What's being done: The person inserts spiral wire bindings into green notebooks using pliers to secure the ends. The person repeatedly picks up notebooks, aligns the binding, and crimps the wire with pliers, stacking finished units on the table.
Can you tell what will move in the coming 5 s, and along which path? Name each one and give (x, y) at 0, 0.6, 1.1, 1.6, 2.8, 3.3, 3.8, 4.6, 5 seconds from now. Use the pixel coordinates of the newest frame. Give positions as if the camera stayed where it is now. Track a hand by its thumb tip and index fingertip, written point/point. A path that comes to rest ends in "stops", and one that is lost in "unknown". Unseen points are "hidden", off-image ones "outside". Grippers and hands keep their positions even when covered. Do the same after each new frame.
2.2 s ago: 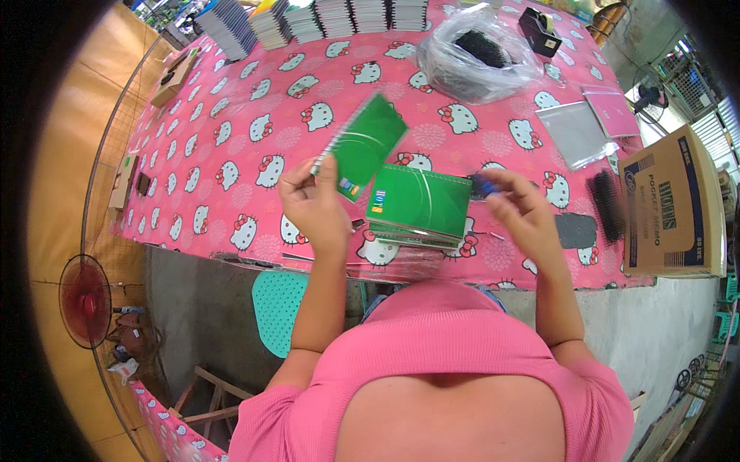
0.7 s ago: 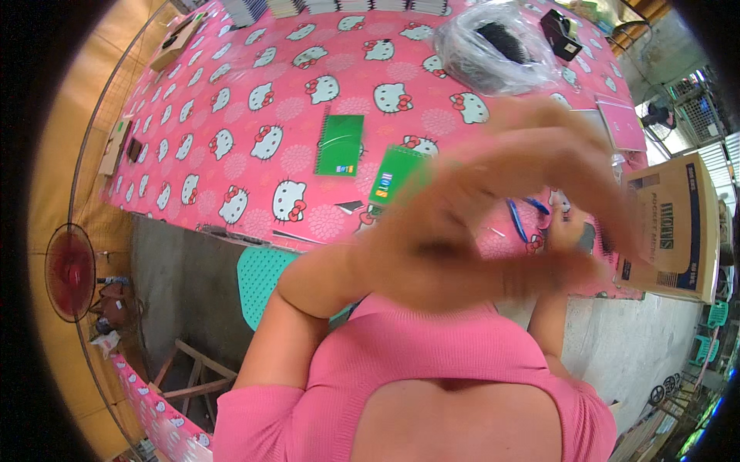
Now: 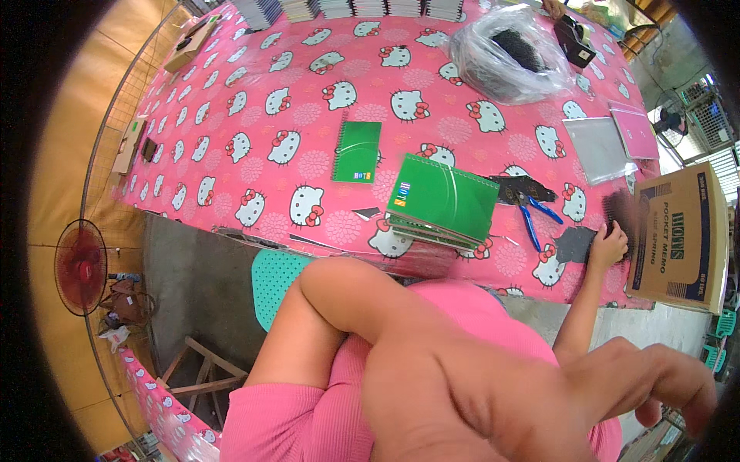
green notebook: (444, 198) (444, 198) (449, 199) (468, 196) (464, 192) (464, 192) (467, 194) (466, 191) (453, 188)
black spiral wire: hidden hidden (603, 206) (550, 196) (510, 200) (513, 202) (497, 200) (479, 184) (460, 178)
left hand: outside outside (466, 187)/(467, 167) (471, 204)/(474, 191) (473, 205)/(476, 187) (472, 205)/(476, 189) (488, 208)/(493, 175) (473, 196)/(477, 128) (446, 186)/(422, 131)
right hand: (605, 224)/(616, 221) (608, 226)/(619, 223) (605, 216)/(609, 216) (560, 216)/(563, 199) (502, 209)/(512, 195) (499, 201)/(514, 198) (514, 213)/(513, 189) (488, 215)/(494, 183) (469, 215)/(483, 187)

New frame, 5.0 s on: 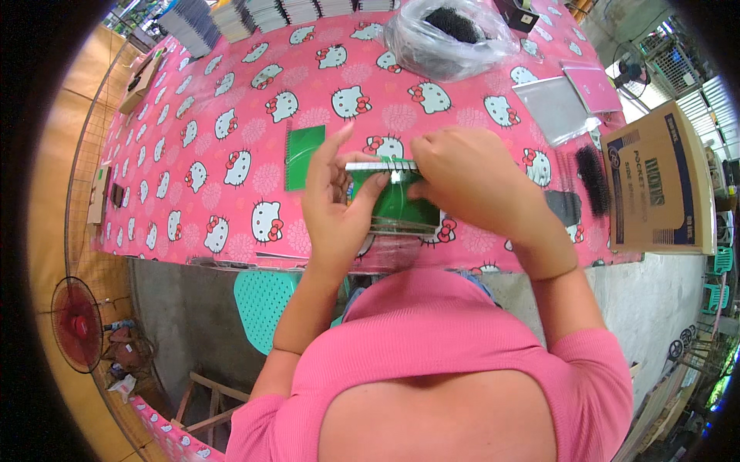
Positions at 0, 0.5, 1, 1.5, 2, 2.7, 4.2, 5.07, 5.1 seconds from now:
blue-handled pliers: (490, 186) (490, 186) (490, 186) (497, 205) (450, 246) (503, 198) stops
green notebook: (395, 177) (383, 171) (408, 158) (397, 166) (410, 167) (311, 155) (304, 156) stops
green notebook: hidden hidden (432, 195) (432, 195) (432, 195) (432, 195) (407, 177) (398, 181) (398, 181)
black spiral wire: (402, 165) (385, 157) (422, 144) (425, 170) (435, 166) (291, 132) (283, 154) stops
black spiral wire: hidden hidden hidden hidden hidden hidden (480, 181) (442, 180) (442, 180)
left hand: (388, 176)/(353, 125) (372, 172)/(361, 146) (371, 175)/(358, 153) (412, 207)/(407, 200) (401, 206)/(403, 203) (322, 149)/(311, 131) (431, 182)/(420, 170) (418, 190)/(418, 168) (418, 190)/(418, 168)
right hand: (418, 201)/(428, 169) (402, 190)/(410, 159) (455, 162)/(477, 128) (489, 214)/(494, 190) (451, 236)/(437, 236) (518, 184)/(533, 175) (481, 187)/(480, 166) (442, 190)/(454, 174) (443, 188)/(454, 173)

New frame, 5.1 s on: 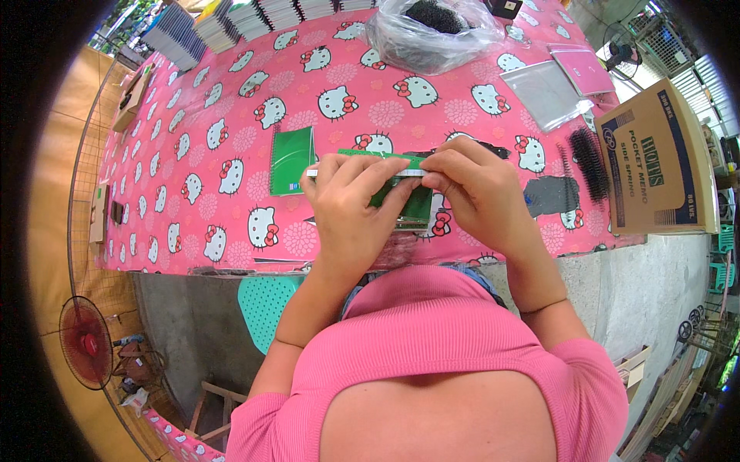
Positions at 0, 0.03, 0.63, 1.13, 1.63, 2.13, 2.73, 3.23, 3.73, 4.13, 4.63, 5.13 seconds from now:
blue-handled pliers: (494, 186) (494, 186) (494, 186) (494, 186) (494, 186) hidden hidden (490, 188) (432, 228) (424, 221) (466, 213) (466, 213)
green notebook: (384, 177) (384, 177) (397, 180) (398, 173) (386, 172) (372, 176) (365, 170) (364, 129) (385, 163) (353, 142) (294, 161) (286, 160)
black spiral wire: (425, 172) (425, 172) (440, 179) (417, 165) (401, 160) (377, 164) (361, 158) (393, 120) (412, 159) (351, 138) (300, 150) (262, 161)
left hand: (404, 184)/(401, 162) (404, 184)/(401, 162) (418, 188)/(411, 166) (417, 179)/(407, 136) (399, 174)/(388, 119) (357, 177)/(347, 150) (351, 171)/(342, 152) (376, 181)/(367, 176) (388, 205)/(388, 195) (327, 178)/(310, 185) (292, 148)/(278, 136) (404, 157)/(405, 149)
right hand: (427, 182)/(438, 164) (427, 180)/(437, 164) (465, 190)/(466, 173) (440, 191)/(442, 173) (425, 191)/(426, 163) (395, 199)/(397, 163) (383, 190)/(384, 157) (488, 200)/(501, 180) (427, 242)/(435, 207) (436, 226)/(427, 211) (491, 188)/(507, 173) (565, 161)/(571, 158)

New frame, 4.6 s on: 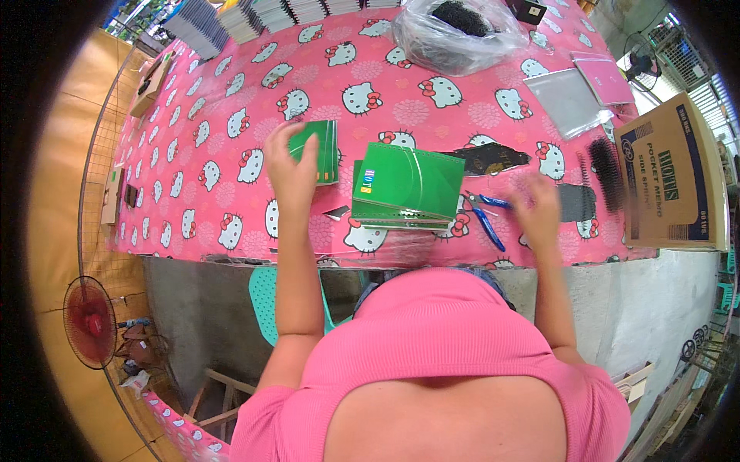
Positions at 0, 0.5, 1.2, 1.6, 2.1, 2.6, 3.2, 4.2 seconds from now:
green notebook: (410, 180) (419, 186) (422, 158) (421, 153) (412, 156) (410, 154) (417, 158) (420, 166)
black spiral wire: (325, 142) (285, 151) stops
black spiral wire: hidden (587, 167) (485, 154) (471, 155) (466, 157) (462, 155) (462, 159) (434, 153)
left hand: (316, 140)/(301, 127) (428, 156)/(430, 148) (438, 164)/(431, 149) (435, 161)/(429, 142) (429, 166)/(433, 145) (433, 164)/(431, 147) (444, 171)/(442, 135) (428, 164)/(425, 102)
right hand: (511, 193)/(528, 179) (584, 171)/(591, 168) (484, 166)/(486, 143) (476, 166)/(473, 147) (457, 165)/(464, 150) (447, 155)/(462, 151) (471, 190)/(472, 161) (449, 184)/(451, 154)

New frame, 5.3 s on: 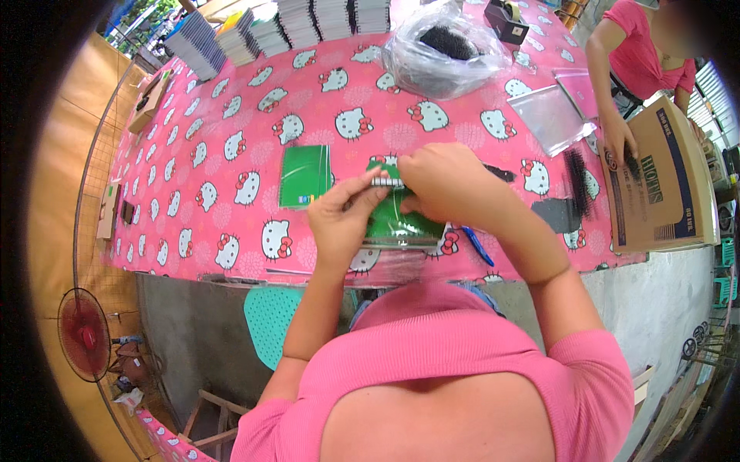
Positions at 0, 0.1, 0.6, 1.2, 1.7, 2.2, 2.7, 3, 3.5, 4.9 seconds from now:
blue-handled pliers: (475, 243) (475, 243) (480, 229) (427, 243) (483, 210) (487, 221) (487, 221) (487, 221) (493, 213) (473, 32)
green notebook: hidden hidden hidden hidden hidden hidden (356, 127) (362, 128) (395, 80) (413, 53)
green notebook: hidden hidden hidden hidden hidden hidden (357, 132) (365, 133) (390, 77) (409, 50)
green notebook: (304, 176) (304, 176) (304, 176) (304, 176) (330, 158) (348, 146) (362, 138) (366, 140) (385, 79) (401, 54)
green notebook: (397, 194) (405, 185) (396, 184) (409, 178) (311, 176) (314, 171) (364, 145) (369, 145) (382, 71) (402, 44)
black spiral wire: (391, 181) (401, 176) (420, 182) (426, 174) (288, 176) (293, 171) (361, 139) (369, 140) (383, 71) (403, 44)
left hand: (379, 191)/(373, 168) (380, 192)/(373, 171) (405, 210)/(400, 205) (391, 206)/(383, 211) (294, 188)/(269, 193) (310, 178)/(302, 184) (352, 157)/(320, 139) (366, 150)/(350, 137) (387, 93)/(368, 85) (399, 68)/(389, 47)
right hand: (401, 207)/(412, 184) (411, 199)/(421, 174) (470, 243)/(479, 215) (447, 249)/(430, 244) (480, 219)/(495, 196) (337, 143)/(330, 126) (376, 144)/(375, 118) (387, 150)/(392, 119) (489, 236)/(506, 211) (459, 55)/(466, 41)

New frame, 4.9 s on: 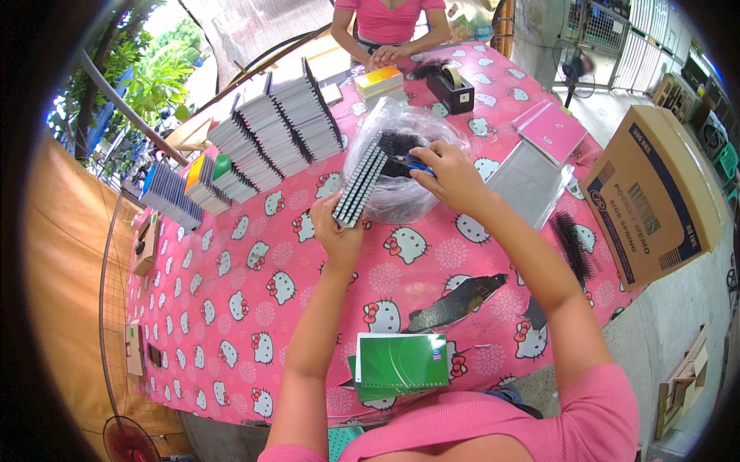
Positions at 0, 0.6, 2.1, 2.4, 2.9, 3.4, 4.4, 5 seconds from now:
green notebook: (363, 187) (367, 185) (373, 188) (372, 187) (371, 190) (371, 193) (367, 200) (366, 202)
green notebook: (358, 185) (363, 183) (368, 185) (367, 184) (366, 187) (367, 191) (363, 198) (361, 200)
black spiral wire: (355, 182) (359, 181) (365, 183) (363, 182) (364, 185) (364, 188) (360, 195) (359, 197)
right hand: (413, 175)/(415, 153) (411, 175)/(436, 164) (409, 172)/(434, 160) (407, 163)/(428, 143) (411, 159)/(430, 147) (410, 158)/(424, 137) (409, 173)/(416, 151) (404, 173)/(418, 160)

